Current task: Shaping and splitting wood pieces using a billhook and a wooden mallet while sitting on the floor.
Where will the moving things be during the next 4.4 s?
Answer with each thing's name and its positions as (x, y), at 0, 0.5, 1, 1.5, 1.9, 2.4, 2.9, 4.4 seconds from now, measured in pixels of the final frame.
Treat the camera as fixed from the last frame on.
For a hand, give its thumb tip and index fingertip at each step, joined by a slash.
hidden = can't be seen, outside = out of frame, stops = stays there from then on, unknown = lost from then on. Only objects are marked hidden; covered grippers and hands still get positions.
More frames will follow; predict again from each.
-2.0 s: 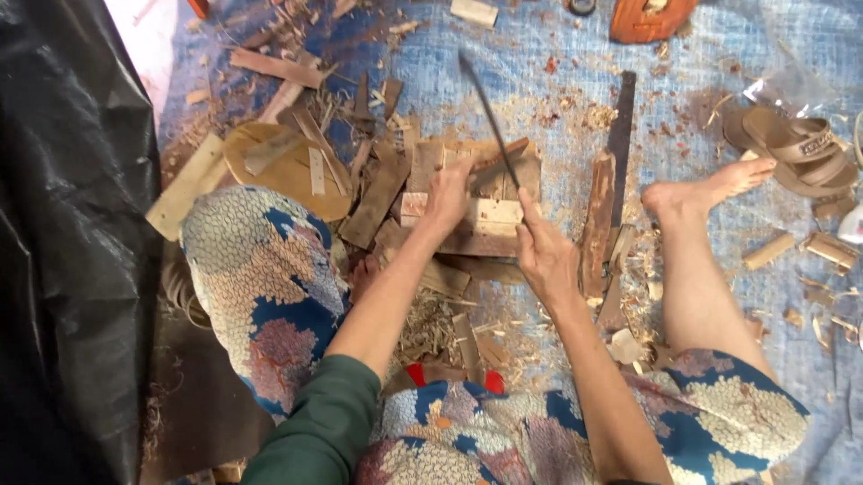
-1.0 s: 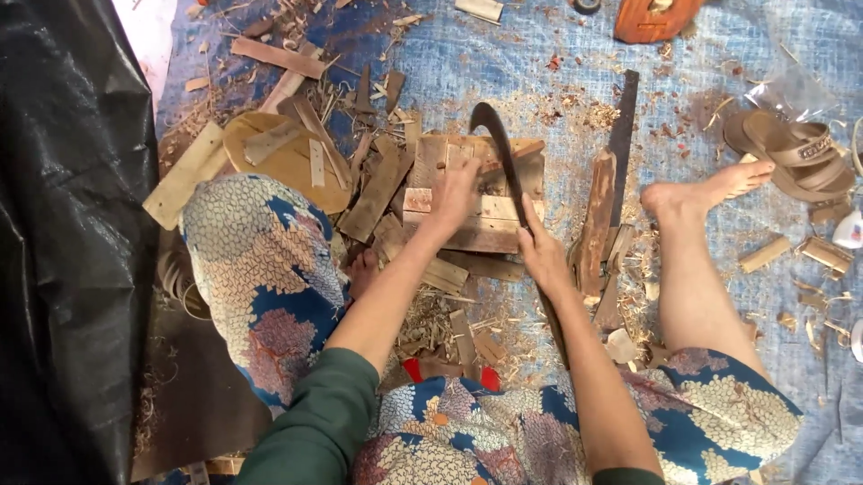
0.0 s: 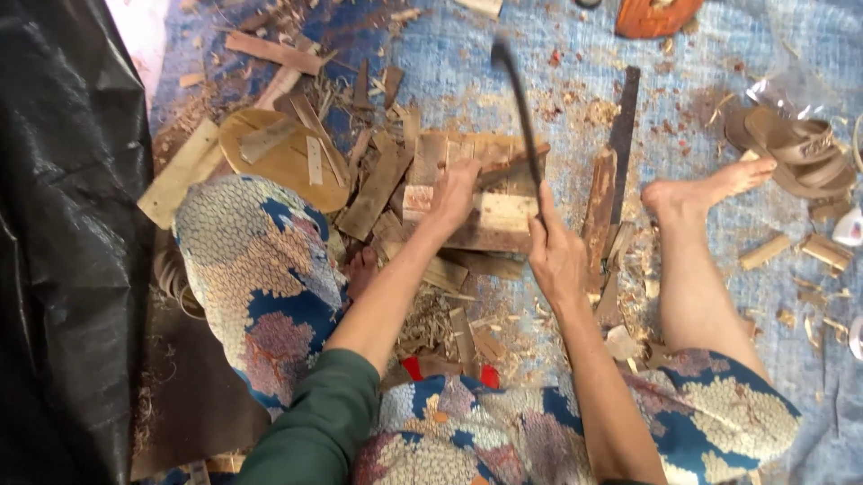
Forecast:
billhook with curved dark blade: (535, 168) (520, 185) (523, 199) (530, 197) (512, 208) (590, 202) (573, 196) (520, 204)
curved brown wood piece: (504, 167) (505, 167) (505, 167) (507, 168) (494, 168) (494, 161) (504, 156) (486, 161)
left hand: (482, 183)/(483, 181) (477, 183)/(480, 181) (487, 185)/(483, 182) (487, 179)/(488, 173) (469, 199)/(472, 180) (475, 181)/(480, 171) (507, 179)/(489, 143) (487, 173)/(478, 154)
right hand: (532, 225)/(537, 187) (529, 231)/(528, 196) (529, 233)/(530, 200) (533, 231)/(538, 198) (519, 236)/(521, 207) (586, 228)/(599, 198) (565, 225)/(579, 198) (524, 246)/(525, 213)

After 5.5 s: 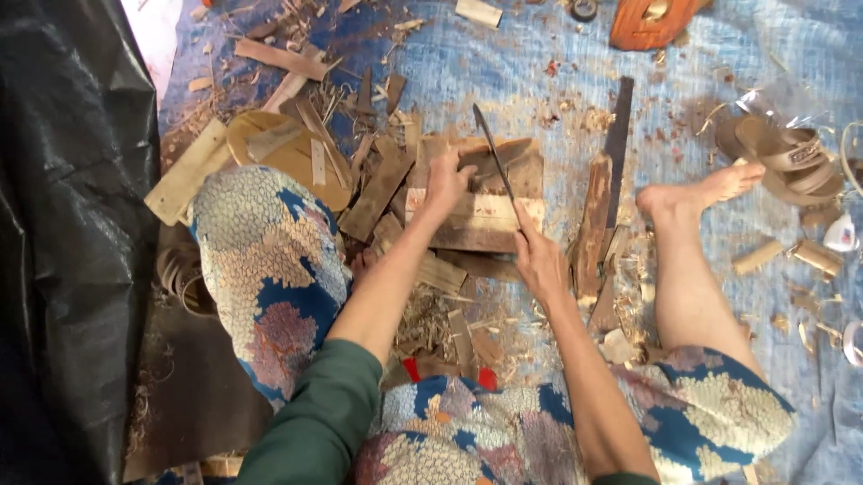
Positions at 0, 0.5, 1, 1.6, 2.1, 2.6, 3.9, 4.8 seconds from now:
billhook with curved dark blade: (508, 189) (502, 191) (491, 192) (507, 188) (506, 184) (508, 178) (516, 191) (517, 193)
curved brown wood piece: (489, 159) (490, 161) (495, 165) (504, 169) (503, 161) (498, 165) (498, 155) (518, 156)
left hand: (478, 171)/(476, 157) (473, 172)/(466, 161) (471, 177)/(473, 168) (473, 191)/(476, 179) (476, 179)/(473, 178) (473, 179)/(477, 173) (485, 173)/(483, 157) (495, 144)/(494, 157)

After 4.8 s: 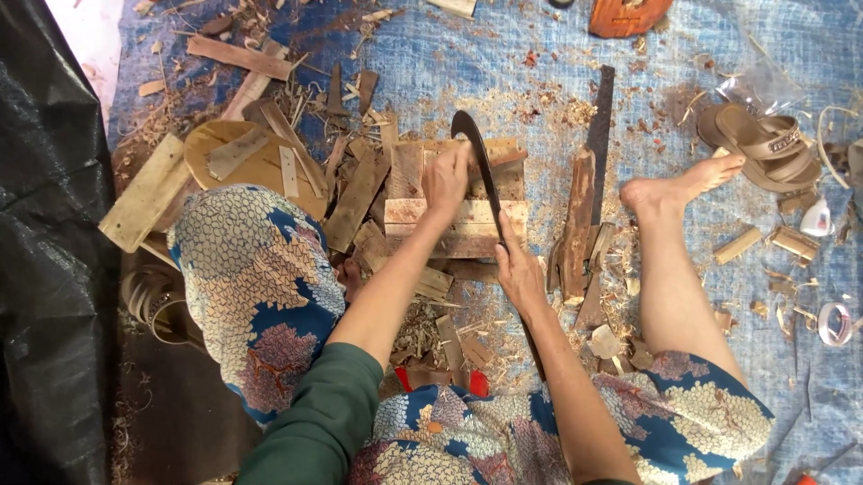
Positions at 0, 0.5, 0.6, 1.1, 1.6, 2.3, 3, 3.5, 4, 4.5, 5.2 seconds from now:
billhook with curved dark blade: (494, 199) (483, 199) (483, 201) (484, 199) (487, 200) (480, 203) (474, 197) (472, 202) (470, 195) (467, 198) (474, 199)
curved brown wood piece: (494, 160) (470, 169) (470, 172) (470, 175) (473, 172) (470, 171) (475, 173) (476, 173) (474, 173) (475, 174) (476, 165)
left hand: (469, 150)/(470, 163) (451, 189)/(455, 177) (454, 191)/(457, 175) (454, 196)/(455, 176) (456, 194)/(456, 178) (452, 195)/(452, 185) (456, 191)/(455, 184) (452, 194)/(450, 187) (452, 193)/(449, 181) (440, 193)/(447, 183) (452, 191)/(452, 182)
right hand: (500, 246)/(501, 214) (490, 247)/(490, 213) (488, 247)/(489, 213) (490, 251)/(492, 216) (498, 245)/(495, 214) (493, 238)/(485, 209) (488, 236)/(483, 201) (484, 243)/(478, 208) (489, 238)/(482, 207) stops

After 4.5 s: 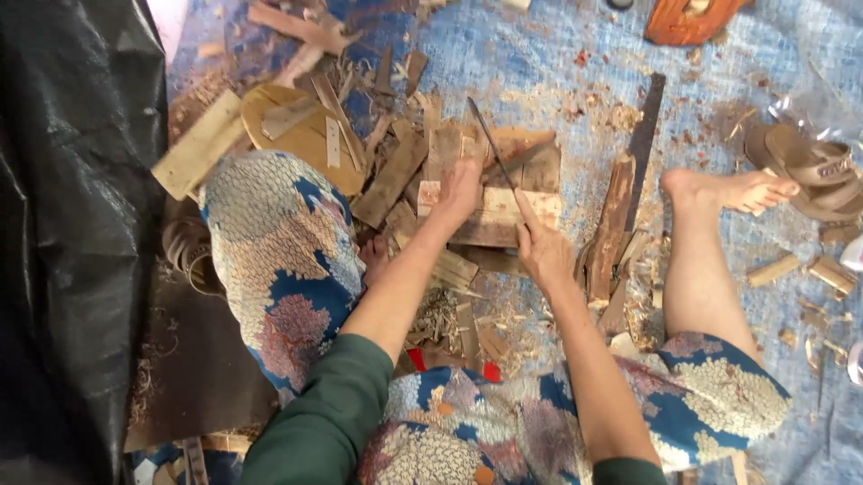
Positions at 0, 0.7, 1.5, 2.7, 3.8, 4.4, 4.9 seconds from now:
billhook with curved dark blade: (510, 181) (516, 183) (553, 177) (536, 178) (557, 156) (517, 174) (526, 178)
curved brown wood piece: (515, 160) (517, 152) (510, 145) (520, 150) (516, 155) (512, 151) (515, 142)
left hand: (477, 175)/(486, 166) (490, 175)/(490, 166) (493, 165)/(494, 135) (494, 166)/(493, 167) (494, 170)/(490, 172) (483, 174)/(484, 171) (489, 171)/(494, 165)
right hand: (520, 221)/(516, 189) (521, 221)/(522, 188) (548, 219)/(562, 185) (538, 214)/(549, 183) (551, 202)/(565, 169) (523, 225)/(525, 190) (531, 221)/(532, 187)

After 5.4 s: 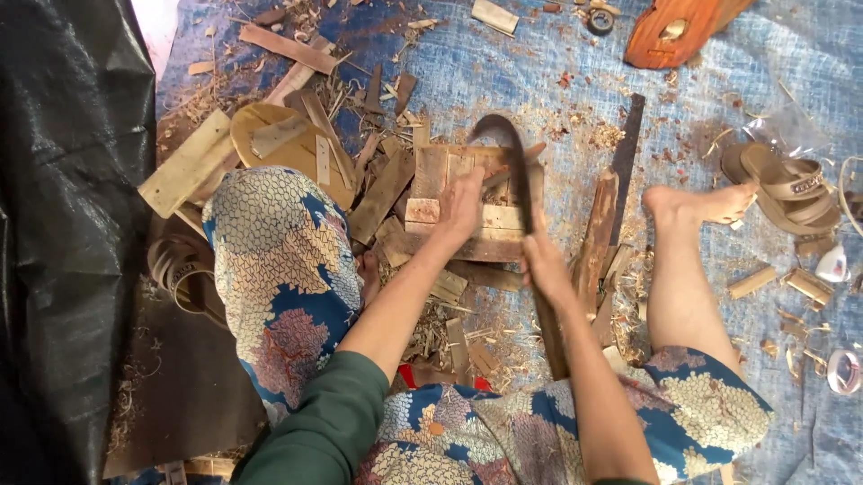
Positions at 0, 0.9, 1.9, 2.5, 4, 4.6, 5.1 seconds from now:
billhook with curved dark blade: (523, 202) (511, 201) (495, 191) (496, 194) (596, 213) (541, 216) (536, 216)
left hand: (482, 195)/(480, 192) (482, 187)/(485, 183) (474, 184)/(475, 181) (471, 181)/(473, 183) (475, 183)/(476, 171) (490, 192)/(489, 175) (491, 190)/(491, 179)
right hand: (534, 226)/(536, 205) (520, 246)/(518, 214) (511, 231)/(510, 203) (512, 230)/(511, 197) (584, 247)/(597, 221) (538, 244)/(529, 246) (539, 241)/(529, 233)

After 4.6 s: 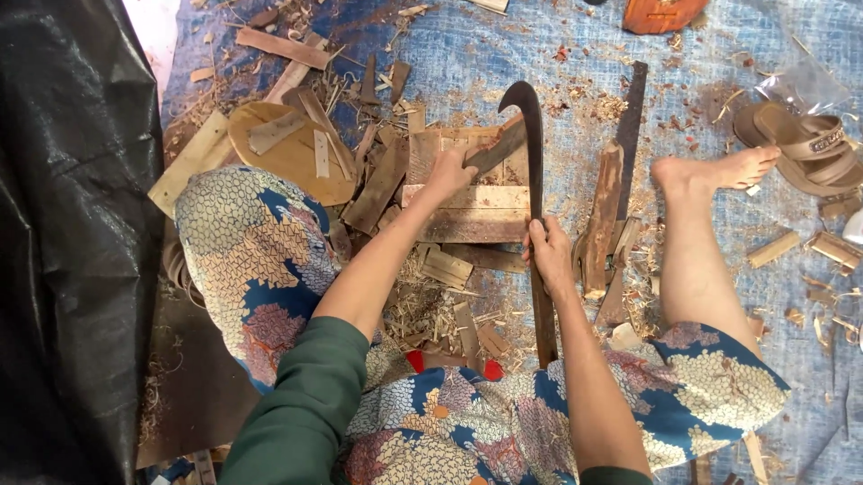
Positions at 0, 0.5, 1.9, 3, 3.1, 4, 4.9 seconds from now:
billhook with curved dark blade: (535, 191) (529, 190) (555, 159) (517, 182) (541, 161) (500, 192) (694, 97)
left hand: (485, 171)/(483, 153) (486, 169)/(485, 158) (477, 172)/(480, 166) (479, 172)/(478, 172) (481, 173)/(479, 172) (478, 178)/(475, 163) (474, 185)/(475, 175)
right hand: (534, 220)/(525, 223) (533, 216)/(523, 209) (549, 199)/(534, 200) (517, 210)/(516, 223) (533, 200)/(528, 210) (504, 224)/(495, 232) (686, 158)/(682, 131)

